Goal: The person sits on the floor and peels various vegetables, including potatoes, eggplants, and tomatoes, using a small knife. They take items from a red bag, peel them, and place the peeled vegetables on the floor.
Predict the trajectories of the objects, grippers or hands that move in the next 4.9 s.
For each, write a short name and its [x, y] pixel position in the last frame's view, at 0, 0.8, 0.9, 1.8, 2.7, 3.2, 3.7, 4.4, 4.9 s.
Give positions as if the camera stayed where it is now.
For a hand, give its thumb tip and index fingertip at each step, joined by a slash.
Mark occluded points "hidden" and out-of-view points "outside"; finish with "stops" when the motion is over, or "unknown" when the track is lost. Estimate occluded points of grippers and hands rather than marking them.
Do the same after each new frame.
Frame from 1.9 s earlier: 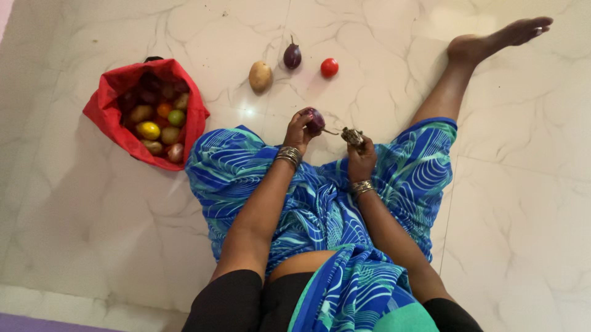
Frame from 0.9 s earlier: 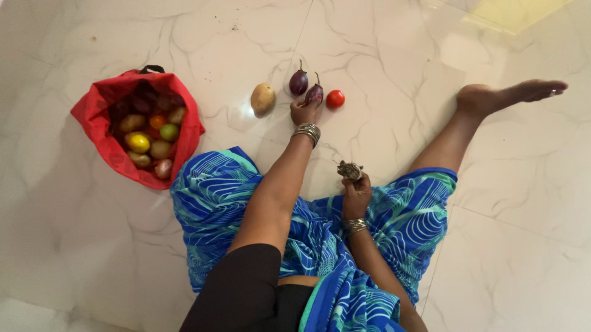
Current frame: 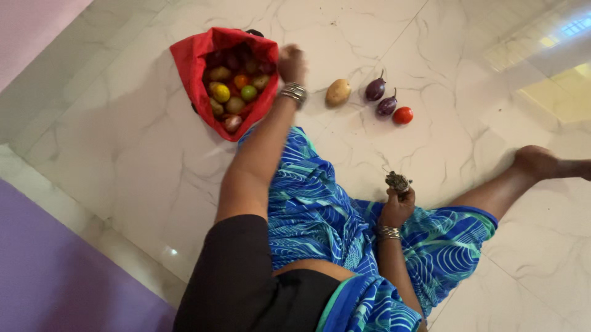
green tomato: [248, 92] [272, 82] [316, 94] [389, 171] [394, 176] [389, 168] [392, 165] [392, 176] [390, 170]
small dark checkered cloth: [398, 182] [386, 177] [386, 179] [401, 174] [407, 178] [398, 178] stops
left hand: [298, 40]/[298, 43] [277, 87]/[271, 70] [322, 97]/[314, 81] [384, 179]/[389, 160] [388, 184]/[393, 165] [385, 169]/[388, 158] [380, 161]/[387, 156] [387, 176]/[388, 165] [386, 173]/[385, 160]
right hand: [392, 186]/[398, 183] [385, 182]/[389, 178] [386, 183]/[391, 173] [403, 179]/[405, 171] [410, 183]/[416, 175] [400, 181]/[404, 173] [396, 180]/[402, 173] [402, 181]/[407, 175] [400, 181]/[407, 176]

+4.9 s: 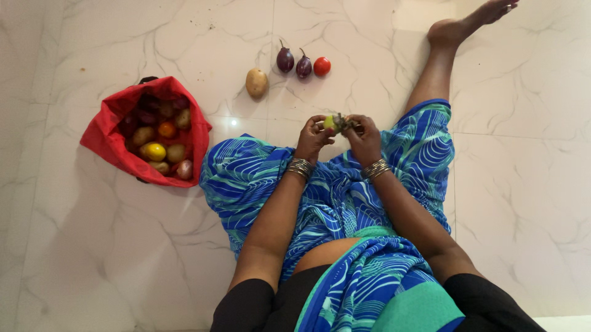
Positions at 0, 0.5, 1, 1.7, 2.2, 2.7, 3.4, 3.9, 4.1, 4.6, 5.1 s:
green tomato: [331, 124] [327, 120] [342, 137] [329, 127] [331, 122] [331, 129] [325, 120] [336, 130] [329, 124] [335, 130] [322, 122]
left hand: [332, 128]/[326, 118] [322, 123]/[321, 116] [343, 144]/[340, 124] [333, 132]/[330, 119] [327, 127]/[325, 115] [334, 134]/[330, 121] [324, 125]/[318, 114] [335, 136]/[332, 121] [328, 129]/[324, 116] [336, 137]/[332, 123] [325, 128]/[321, 113]
right hand: [347, 127]/[349, 120] [342, 135]/[343, 125] [353, 128]/[351, 121] [339, 132]/[341, 124] [347, 128]/[346, 123] [342, 129]/[343, 120] [341, 131]/[341, 121] [350, 126]/[350, 116] [347, 127]/[346, 118] [348, 124]/[347, 116] [335, 135]/[337, 127]

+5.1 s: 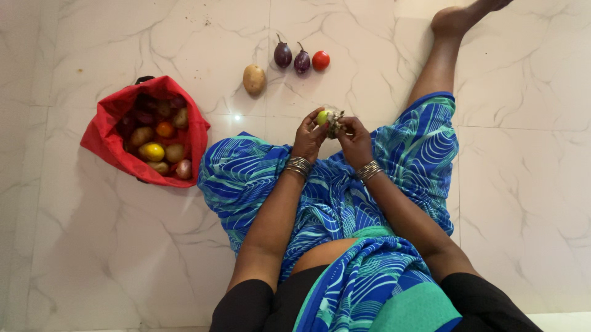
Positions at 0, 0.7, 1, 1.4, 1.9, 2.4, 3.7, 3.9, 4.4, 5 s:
green tomato: [324, 118] [330, 119] [331, 126] [332, 122] [336, 129] [325, 119] [338, 129] [327, 120] [338, 130] [332, 126]
small dark checkered cloth: [335, 124] [343, 120] [340, 122] [347, 121] [343, 119] [337, 121] [350, 124] [342, 125] [349, 123] [341, 123]
left hand: [327, 124]/[323, 108] [329, 126]/[324, 115] [335, 132]/[329, 116] [331, 129]/[330, 113] [340, 137]/[335, 123] [326, 124]/[320, 114] [336, 133]/[334, 122] [327, 124]/[321, 115] [338, 134]/[334, 123] [336, 131]/[330, 121]
right hand: [337, 130]/[339, 122] [345, 126]/[346, 117] [345, 127]/[344, 118] [349, 122]/[346, 117] [349, 122]/[350, 113] [340, 125]/[345, 120] [353, 123]/[352, 118] [344, 129]/[347, 122] [354, 123]/[352, 118] [348, 123]/[346, 117]

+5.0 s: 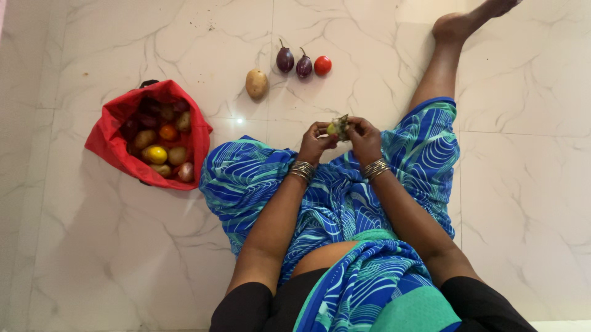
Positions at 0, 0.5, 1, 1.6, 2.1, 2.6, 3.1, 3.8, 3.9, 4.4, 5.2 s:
green tomato: [333, 130] [326, 127] [336, 131] [339, 135] [331, 129] [332, 133] [332, 141] [326, 126] [326, 126] [328, 128] [324, 138]
small dark checkered cloth: [343, 126] [338, 130] [349, 129] [347, 127] [355, 132] [356, 140] [354, 139] [350, 129] [352, 129] [350, 130] [344, 133]
left hand: [337, 135]/[332, 125] [328, 130]/[323, 122] [335, 135]/[333, 125] [341, 141]/[337, 128] [331, 132]/[326, 123] [330, 131]/[331, 124] [345, 146]/[345, 135] [327, 129]/[325, 115] [327, 130]/[324, 115] [331, 132]/[332, 116] [338, 134]/[335, 134]
right hand: [349, 127]/[348, 121] [341, 135]/[343, 127] [353, 128]/[352, 123] [351, 125]/[352, 118] [362, 129]/[359, 123] [357, 131]/[353, 127] [358, 133]/[359, 120] [352, 131]/[354, 122] [357, 127]/[359, 119] [355, 134]/[348, 119] [356, 122]/[356, 116]

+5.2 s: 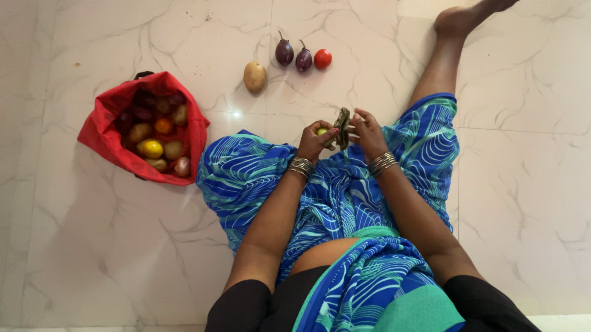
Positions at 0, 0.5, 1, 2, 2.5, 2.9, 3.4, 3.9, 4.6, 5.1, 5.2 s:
left hand: [336, 130]/[334, 130] [325, 126]/[326, 124] [325, 125]/[324, 124] [331, 127]/[336, 119] [335, 132]/[334, 128] [334, 128]/[332, 123] [336, 134]/[337, 132] [334, 131]/[338, 125] [335, 130]/[335, 127] [323, 124]/[330, 116] [325, 123]/[331, 116]
right hand: [355, 118]/[355, 111] [350, 127]/[347, 118] [355, 121]/[352, 115] [348, 130]/[348, 111] [343, 132]/[342, 116] [343, 134]/[343, 118] [342, 132]/[349, 109] [343, 133]/[343, 120] stops

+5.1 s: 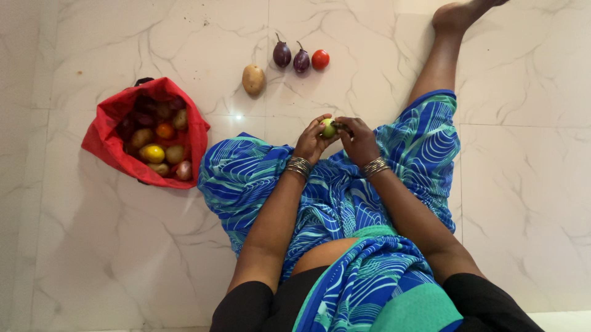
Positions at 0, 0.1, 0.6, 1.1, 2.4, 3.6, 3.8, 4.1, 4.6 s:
green tomato: [328, 127] [328, 127] [334, 129] [339, 131] [320, 118] [341, 135] [332, 129] [325, 122] [326, 128]
small dark checkered cloth: [340, 126] [339, 127] [350, 123] [355, 126] [331, 134] [353, 125] [341, 127] [340, 131] [336, 130]
left hand: [323, 123]/[330, 115] [325, 122]/[331, 115] [332, 131]/[335, 120] [337, 132]/[340, 123] [318, 119]/[317, 111] [345, 145]/[344, 124] [338, 136]/[333, 120] [328, 125]/[322, 115] [336, 135]/[331, 119]
right hand: [340, 130]/[339, 118] [339, 131]/[338, 122] [345, 128]/[346, 120] [351, 125]/[350, 118] [333, 135]/[328, 128] [354, 124]/[352, 118] [347, 128]/[341, 123] [340, 133]/[337, 129] [340, 133]/[341, 123]

